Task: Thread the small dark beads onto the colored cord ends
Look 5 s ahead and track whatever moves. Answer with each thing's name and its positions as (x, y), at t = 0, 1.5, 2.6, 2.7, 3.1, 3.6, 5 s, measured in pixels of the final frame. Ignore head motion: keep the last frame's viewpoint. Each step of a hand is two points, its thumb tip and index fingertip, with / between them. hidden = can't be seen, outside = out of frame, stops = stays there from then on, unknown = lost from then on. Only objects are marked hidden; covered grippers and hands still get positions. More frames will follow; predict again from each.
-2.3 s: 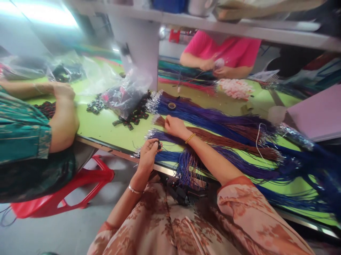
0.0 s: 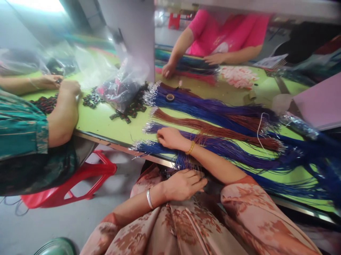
small black plastic connector bead: hidden (142, 135) (154, 144) (155, 144) (156, 141) stops
left hand: (202, 193)/(209, 185) (140, 134)/(139, 129) (155, 141)/(153, 138) (156, 142)/(152, 139) (157, 140)/(154, 136) stops
right hand: (160, 138)/(160, 140) (159, 141)/(160, 143) (157, 145)/(158, 147) (157, 147)/(158, 148) (166, 123)/(166, 124) (157, 125)/(157, 125) (161, 141)/(162, 143)

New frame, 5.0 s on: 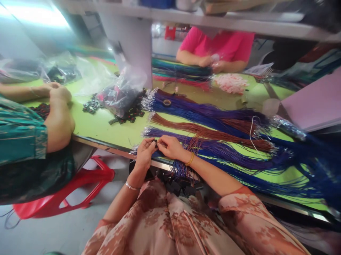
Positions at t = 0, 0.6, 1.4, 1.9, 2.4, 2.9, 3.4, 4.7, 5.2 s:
left hand: (157, 142)/(153, 139) (156, 141)/(153, 138) (154, 140)/(154, 138) (155, 141)/(154, 138) (158, 142)/(154, 139) (194, 186)/(202, 183) (119, 128)/(120, 120) (148, 142)/(148, 138) (151, 143)/(148, 140)
right hand: (159, 144)/(160, 147) (156, 123)/(156, 125) (161, 140)/(161, 141) (160, 142)/(162, 143) (160, 144)/(161, 146) (159, 143)/(159, 144) (156, 146)/(157, 148) stops

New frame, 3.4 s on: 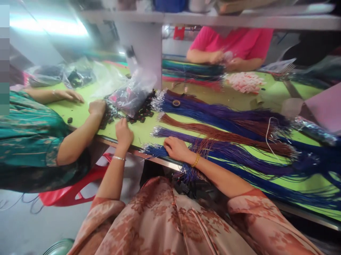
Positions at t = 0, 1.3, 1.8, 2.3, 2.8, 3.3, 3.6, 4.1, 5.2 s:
left hand: (131, 127)/(132, 120) (158, 141)/(158, 137) (162, 143)/(159, 139) (160, 143)/(157, 140) (160, 140)/(158, 138) (161, 140)/(160, 136) (161, 139)/(160, 136) (162, 140)/(160, 136) (164, 137)/(162, 135)
right hand: (166, 145)/(166, 147) (165, 145)/(166, 145) (165, 145)/(165, 147) (170, 133)/(170, 135) (173, 129)/(173, 131) (165, 136)/(165, 138) (166, 139)/(168, 143) (166, 139)/(169, 145) (172, 124)/(172, 127)

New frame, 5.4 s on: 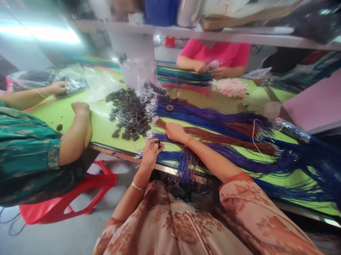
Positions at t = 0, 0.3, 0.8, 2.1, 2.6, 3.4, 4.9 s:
small black plastic connector bead: (159, 145) (159, 144) (158, 144) (161, 146) (163, 150) (167, 156) hidden
left hand: (159, 143)/(157, 141) (159, 143)/(157, 141) (158, 143)/(157, 141) (161, 145)/(158, 142) (190, 179)/(202, 174) (166, 154)/(165, 151) (130, 141)/(128, 137)
right hand: (166, 130)/(167, 130) (163, 127)/(163, 129) (160, 138)/(161, 139) (164, 146)/(164, 147) (166, 142)/(166, 145) (166, 144)/(165, 147) (164, 150)/(164, 149)

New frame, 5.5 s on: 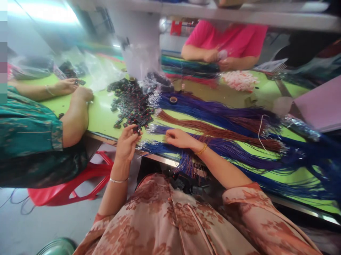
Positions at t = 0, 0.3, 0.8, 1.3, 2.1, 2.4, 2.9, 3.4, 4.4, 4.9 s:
small black plastic connector bead: (136, 130) (151, 137) (157, 139) (158, 141) (158, 143) (160, 138) (161, 139) (160, 138) (162, 139) (162, 140)
left hand: (139, 134)/(135, 126) (151, 140)/(151, 132) (158, 142)/(157, 134) (160, 144)/(158, 137) (160, 144)/(157, 137) (161, 140)/(160, 133) (161, 138)/(160, 134) stops
right hand: (167, 140)/(168, 142) (162, 140)/(164, 143) (164, 141)/(166, 145) (164, 143)/(165, 147) (164, 137)/(164, 141) (170, 127)/(170, 128) (170, 126)/(171, 127) (159, 126)/(160, 128) (166, 139)/(170, 143) (165, 139)/(168, 143)

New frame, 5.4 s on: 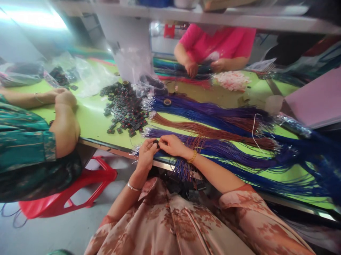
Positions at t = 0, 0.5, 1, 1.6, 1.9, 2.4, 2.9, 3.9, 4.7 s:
left hand: (158, 144)/(155, 141) (158, 143)/(155, 140) (158, 140)/(155, 138) (158, 141)/(156, 138) (158, 141)/(156, 138) (158, 141)/(157, 138) (158, 140)/(157, 137) (172, 152)/(175, 145) (133, 134)/(134, 133)
right hand: (160, 143)/(163, 148) (162, 140)/(161, 143) (168, 124)/(167, 122) (166, 118)/(166, 118) (158, 114)/(157, 116) (158, 132)/(159, 133) (164, 141)/(165, 143) (168, 133)/(169, 136) (160, 144)/(160, 145)

